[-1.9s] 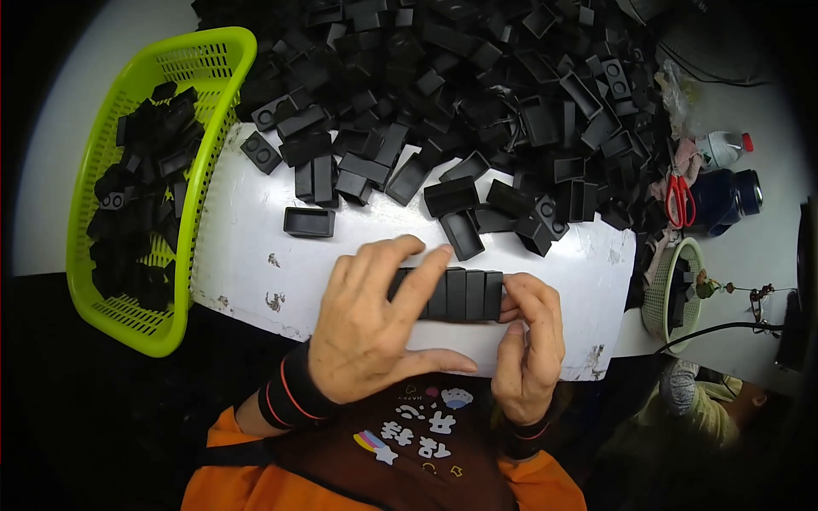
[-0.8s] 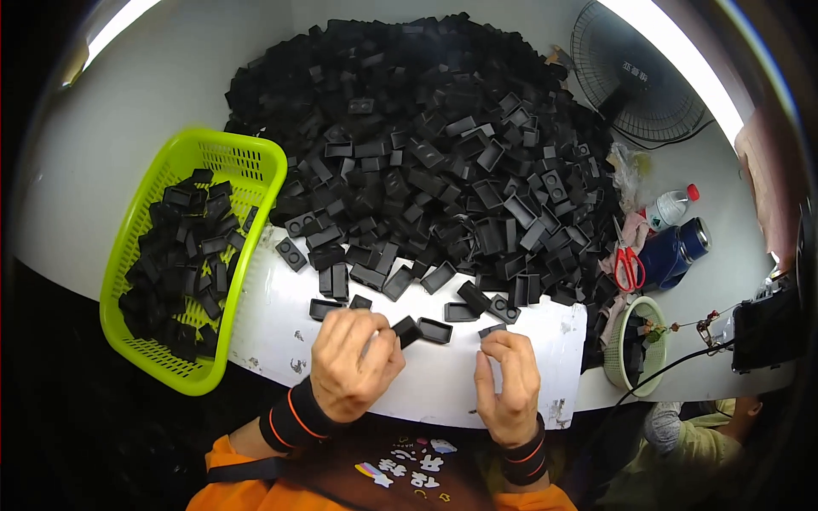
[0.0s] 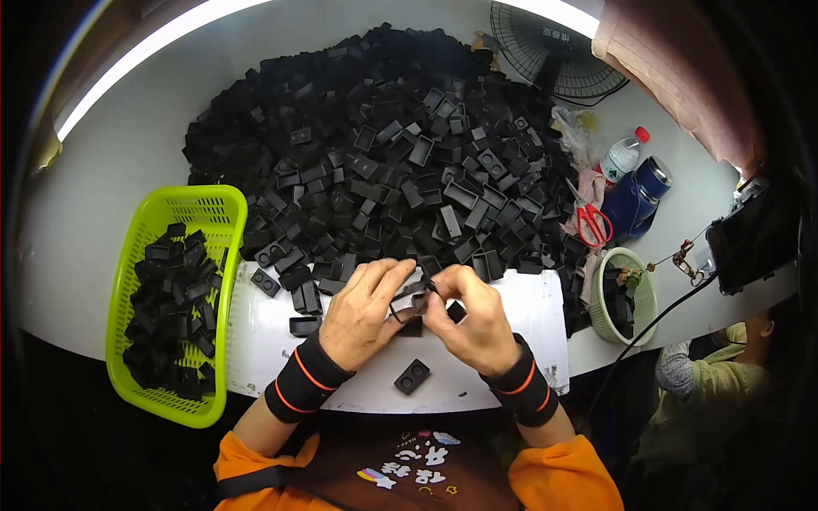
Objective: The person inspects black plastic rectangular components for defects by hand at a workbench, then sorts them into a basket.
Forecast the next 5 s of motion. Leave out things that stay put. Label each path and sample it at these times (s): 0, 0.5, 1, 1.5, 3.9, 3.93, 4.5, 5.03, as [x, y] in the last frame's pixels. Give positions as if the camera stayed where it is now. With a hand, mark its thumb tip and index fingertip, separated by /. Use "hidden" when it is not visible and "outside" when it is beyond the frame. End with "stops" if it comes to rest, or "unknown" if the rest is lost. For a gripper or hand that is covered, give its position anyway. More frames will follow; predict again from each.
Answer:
red-handled scissors: [589, 221] [589, 221] [589, 221] [589, 221] [589, 221] [575, 213] [595, 230] [465, 352]
black plastic component: [414, 294] [626, 306] hidden hidden hidden hidden hidden hidden
black plastic component: [456, 312] [456, 312] [476, 320] [424, 378] hidden hidden hidden hidden
black plastic component: [410, 328] [410, 328] [373, 321] [384, 373] hidden hidden hidden hidden
black plastic component: hidden hidden hidden hidden [369, 348] [368, 345] [396, 304] [415, 316]
left hand: [404, 313]/[408, 264] [398, 317]/[399, 308] [365, 336]/[359, 324] [387, 406]/[384, 365] [375, 362]/[368, 320] [377, 361]/[370, 319] [416, 340]/[362, 267] [426, 343]/[393, 294]
right hand: [434, 296]/[440, 293] [623, 300]/[642, 278] [473, 332]/[480, 299] [431, 407]/[435, 356] [549, 234]/[562, 201] [562, 229]/[573, 201] [582, 230]/[597, 203] [431, 387]/[460, 319]

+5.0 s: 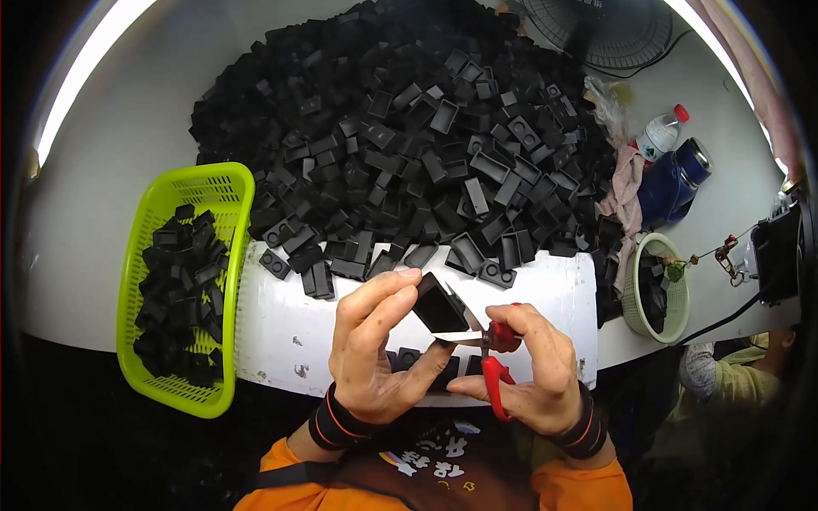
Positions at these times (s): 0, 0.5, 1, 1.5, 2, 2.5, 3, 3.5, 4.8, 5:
red-handled scissors: [492, 347] [492, 346] [497, 348] [617, 210] [605, 204] [607, 212] stops
black plastic component: [438, 308] [440, 314] [441, 317] [431, 331] [330, 371] hidden hidden hidden hidden hidden
row of black plastic components: [412, 363] [412, 363] [412, 363] [412, 363] [412, 363] [417, 369] [428, 371] stops
left hand: [449, 337]/[412, 285] [450, 340]/[413, 296] [455, 343]/[415, 299] [447, 360]/[409, 305] [325, 386]/[335, 337] [398, 404]/[414, 344] [380, 408]/[377, 366] [382, 378]/[368, 345] [410, 405]/[417, 343] [414, 403]/[418, 351]
right hand: [452, 383]/[489, 311] [452, 383]/[491, 305] [467, 369]/[502, 312] [596, 203]/[620, 197] [607, 230]/[618, 216] [463, 401]/[464, 348] [468, 401]/[482, 357] [486, 376]/[497, 340] [464, 400]/[455, 346] [456, 399]/[455, 351]

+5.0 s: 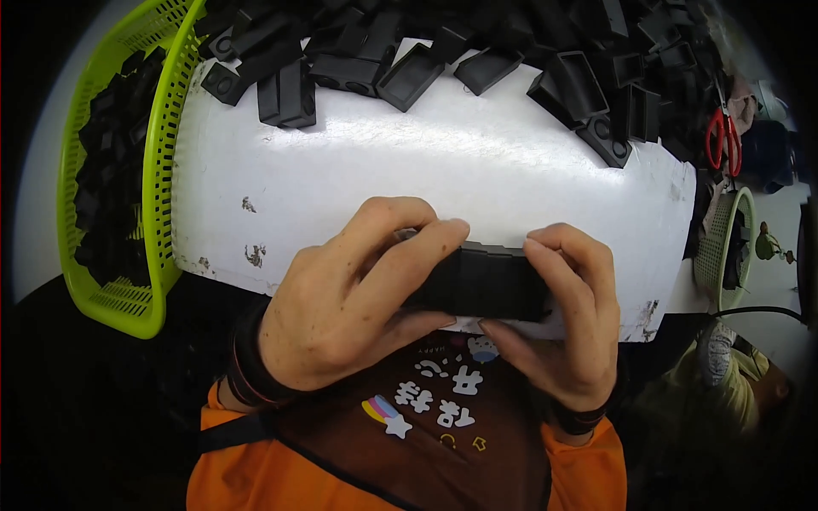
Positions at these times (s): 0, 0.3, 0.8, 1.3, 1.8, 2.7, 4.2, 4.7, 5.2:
row of black plastic components: [473, 278] [481, 314] [481, 297] [485, 249] [260, 203] hidden hidden hidden hidden
row of black plastic components: hidden hidden hidden hidden hidden hidden [474, 272] [463, 275] [494, 260]
black plastic component: hidden hidden hidden hidden hidden hidden [389, 253] [400, 253] [208, 251]
left hand: [436, 323]/[463, 245] [446, 321]/[439, 285] [419, 330]/[409, 295] [384, 241]/[388, 201] [315, 234]/[254, 91] [402, 168]/[403, 103] [354, 265]/[350, 215] [417, 310]/[450, 232] [159, 267]/[189, 209]
right hand: [497, 322]/[525, 256] [522, 328]/[543, 305] [518, 331]/[553, 303] [586, 273]/[580, 242] [615, 310]/[614, 286] [505, 262]/[533, 224] [574, 307]/[604, 297] [523, 330]/[547, 269] [518, 303]/[549, 245]

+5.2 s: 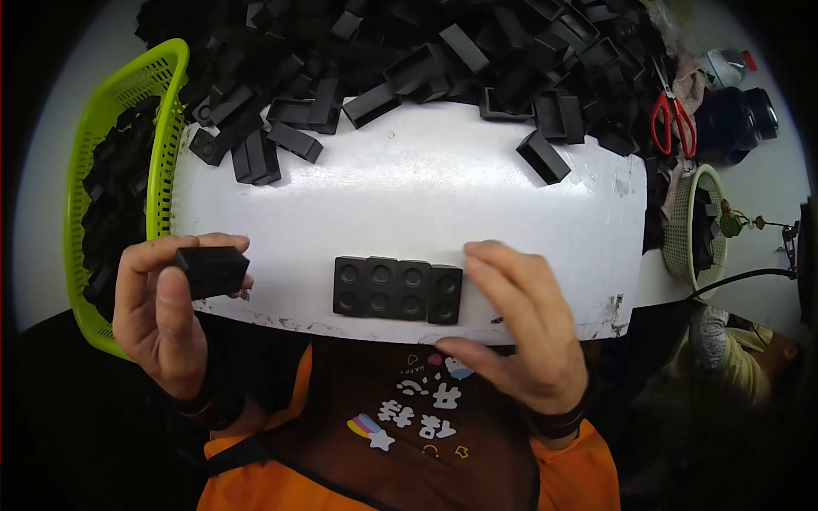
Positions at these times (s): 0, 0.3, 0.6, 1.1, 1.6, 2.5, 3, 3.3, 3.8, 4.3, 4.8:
row of black plastic components: [397, 290] [397, 290] [397, 290] [397, 290] [397, 290] [397, 290] [397, 290] [443, 279] [444, 287] [444, 287] [431, 272]
black plastic component: [543, 157] [572, 172] [518, 266] [511, 282] [511, 282] [718, 236] hidden hidden hidden hidden hidden
black plastic component: [211, 271] [319, 272] [330, 271] hidden hidden hidden hidden hidden hidden hidden hidden
pair of black plastic components: [256, 158] [256, 158] [256, 158] [256, 158] [256, 158] [264, 153] [337, 268] [320, 268] [383, 271] [336, 255] hidden
pair of black plastic components: hidden hidden hidden hidden hidden [480, 277] [480, 277] [466, 285] [660, 226] hidden hidden
left hand: [174, 280]/[196, 241] [303, 238]/[303, 247] [339, 290]/[317, 238] [381, 325]/[376, 230] [365, 331]/[352, 217] [279, 162]/[265, 116] [325, 292]/[332, 240] [305, 287]/[318, 244] [377, 297]/[381, 247] [333, 285]/[340, 217] [373, 310]/[384, 225]
right hand: [476, 310]/[487, 252] [585, 203]/[599, 178] [515, 310]/[532, 284] [470, 329]/[498, 237] [469, 323]/[504, 219] [714, 224]/[727, 205] [584, 304]/[613, 252] [464, 316]/[458, 244] [646, 263]/[701, 209] [725, 258]/[740, 253] [446, 318]/[462, 242]

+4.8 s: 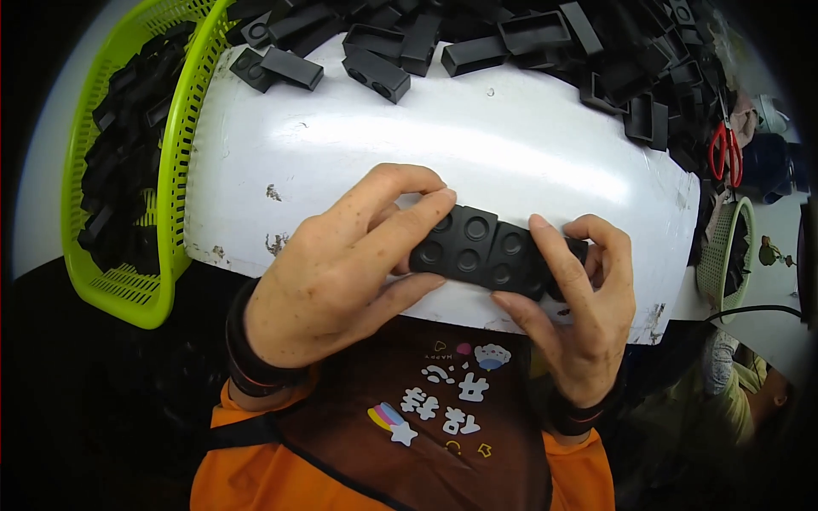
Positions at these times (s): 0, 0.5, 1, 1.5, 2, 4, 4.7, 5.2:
row of black plastic components: [492, 252] [486, 247] [509, 252] [509, 252] [509, 252] [509, 252] [484, 247] [484, 252]
black plastic component: [293, 68] [295, 90] [428, 238] [440, 236] [423, 222] hidden hidden hidden
black plastic component: [377, 75] [377, 75] [377, 75] [377, 75] [377, 75] [401, 252] [412, 239] [421, 248]
left hand: [420, 288]/[455, 192] [302, 114]/[310, 73] [413, 279]/[411, 158] [408, 279]/[436, 219] [392, 266]/[393, 227] [398, 234]/[385, 221] [404, 191]/[392, 182] [429, 298]/[441, 170]
right hand: [497, 303]/[530, 224] [472, 299]/[515, 203] [736, 261]/[749, 245] [744, 260]/[752, 251] [737, 305]/[749, 290] [615, 275]/[609, 248] [614, 272]/[606, 246] [605, 276]/[612, 233]

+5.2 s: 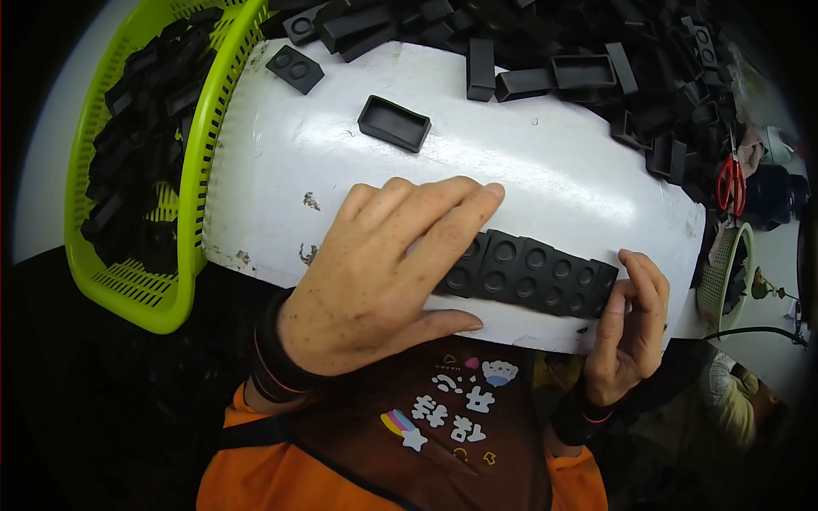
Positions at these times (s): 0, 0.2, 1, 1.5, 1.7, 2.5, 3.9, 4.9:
row of black plastic components: [524, 273] [533, 279] [517, 327] [545, 260] [545, 260] [493, 300] [535, 356] [552, 307]
black plastic component: [465, 266] [465, 266] [465, 266] [465, 266] [444, 260] hidden hidden hidden
left hand: [464, 313]/[495, 195] [469, 304]/[512, 224] [442, 353]/[470, 315] [444, 294]/[441, 192] [432, 327]/[436, 212] [448, 305]/[512, 243] [493, 341]/[489, 320] [556, 339]/[567, 251]
right hand: [619, 298]/[629, 260] [572, 331]/[612, 268] [569, 363]/[586, 334] [578, 341]/[635, 280] [576, 333]/[627, 278] [591, 331]/[639, 281] [551, 357]/[586, 344] [618, 302]/[627, 278]

